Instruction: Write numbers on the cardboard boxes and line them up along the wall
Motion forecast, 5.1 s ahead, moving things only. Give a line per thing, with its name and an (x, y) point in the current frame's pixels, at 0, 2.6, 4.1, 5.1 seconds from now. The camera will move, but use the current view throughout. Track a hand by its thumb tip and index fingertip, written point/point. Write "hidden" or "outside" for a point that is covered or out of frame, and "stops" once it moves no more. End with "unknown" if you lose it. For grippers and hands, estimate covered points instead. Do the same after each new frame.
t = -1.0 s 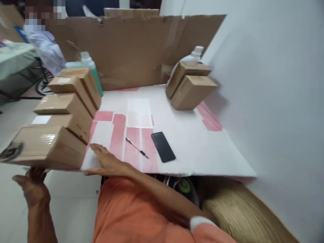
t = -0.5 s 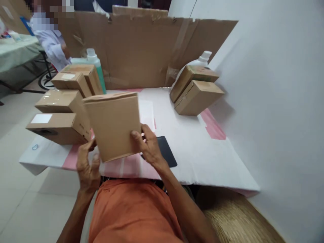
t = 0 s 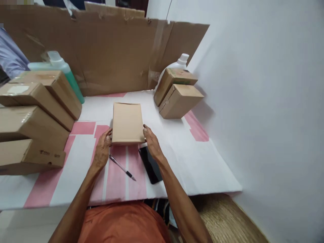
cardboard box with black-marked torn corner: (128, 124) (116, 217) (105, 241) (129, 242)
clear pen with black grip: (123, 168) hidden (119, 162) (185, 198)
left hand: (108, 135)/(112, 128) (93, 190)/(101, 179) (78, 200)/(87, 189) (105, 196)/(116, 184)
right hand: (144, 127)/(140, 124) (130, 172)/(133, 180) (130, 171)/(129, 172) (141, 212)/(144, 222)

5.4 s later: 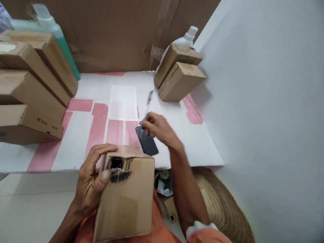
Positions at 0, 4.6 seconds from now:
clear pen with black grip: (147, 109) (128, 125)
black smartphone: (147, 141) (160, 130)
right hand: (139, 124)/(143, 126) (168, 127)/(156, 130)

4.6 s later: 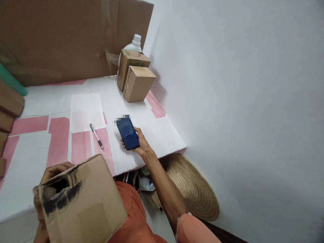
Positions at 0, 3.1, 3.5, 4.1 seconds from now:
cardboard box with black-ringed round hole: (2, 167) (2, 167) (18, 162) (65, 157)
right hand: (134, 128)/(123, 134) (63, 144)/(64, 150) (23, 160)/(28, 150) (88, 142)/(83, 145)

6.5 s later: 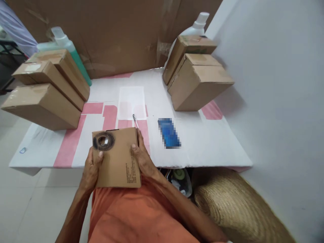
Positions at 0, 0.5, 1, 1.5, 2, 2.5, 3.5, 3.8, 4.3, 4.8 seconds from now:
cardboard box with black-ringed round hole: (116, 158) (113, 165) (130, 162) (132, 165) (131, 167) (132, 164) (135, 164) (128, 163) (132, 161) (133, 159)
clear pen with black grip: (136, 122) (136, 125) (149, 118) (148, 156) (149, 156) (181, 141) (170, 135) (149, 123) (152, 129) (152, 129)
black smartphone: (169, 133) (169, 133) (169, 133) (169, 133) (169, 133) (169, 133) (169, 133) (169, 133) (166, 130) (175, 138)
left hand: (101, 150)/(101, 148) (98, 152)/(96, 148) (115, 146)/(113, 142) (124, 151)/(115, 138) (125, 149)/(120, 136) (126, 153)/(117, 134) (130, 158)/(114, 136) (120, 151)/(109, 138) (125, 158)/(116, 146) (124, 156)/(116, 143)
right hand: (128, 146)/(132, 129) (135, 134)/(136, 129) (149, 127)/(150, 129) (132, 143)/(139, 138) (131, 146)/(136, 143) (146, 141)/(138, 140) (147, 133)/(146, 133) (150, 134)/(151, 132) (162, 138)/(172, 133) (168, 142)/(164, 139)

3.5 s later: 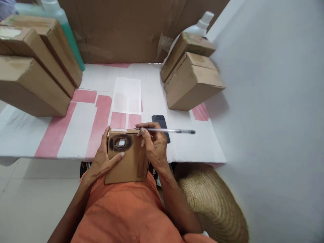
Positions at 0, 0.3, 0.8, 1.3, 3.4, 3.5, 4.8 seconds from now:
cardboard box with black-ringed round hole: (127, 157) (122, 155) (128, 154) (127, 153) (126, 145) (126, 144) (213, 100)
clear pen with black grip: (165, 130) (144, 117) (147, 123) stops
black smartphone: (161, 128) (161, 128) (160, 126) (171, 134) (166, 134) stops
left hand: (123, 151)/(108, 127) (114, 143)/(101, 129) (119, 150)/(108, 137) (118, 148)/(109, 135) (113, 141)/(103, 131) (108, 138)/(103, 129) (194, 111)/(181, 100)
right hand: (144, 127)/(142, 127) (144, 128)/(145, 126) (155, 133)/(165, 129) (163, 137)/(158, 134) (171, 131)/(169, 137) (171, 133)/(168, 134) (231, 100)/(214, 104)

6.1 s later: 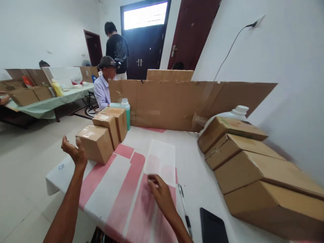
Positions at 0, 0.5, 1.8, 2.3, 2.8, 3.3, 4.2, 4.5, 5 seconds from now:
taped cardboard box with small scribbled hole: (96, 144) (113, 158) (156, 203) (150, 199) (135, 217) outside outside outside outside
clear pen with black grip: (184, 209) (184, 209) (184, 209) (184, 209) (184, 209) (184, 209) (184, 209) (184, 209) (198, 215)
right hand: (148, 178)/(146, 177) (120, 179)/(125, 162) (185, 209)/(162, 193) (179, 205)/(158, 196) (165, 226)/(165, 199) (161, 239)/(174, 198) (154, 237)/(172, 197) (180, 216)/(183, 202) (191, 211)/(193, 216)

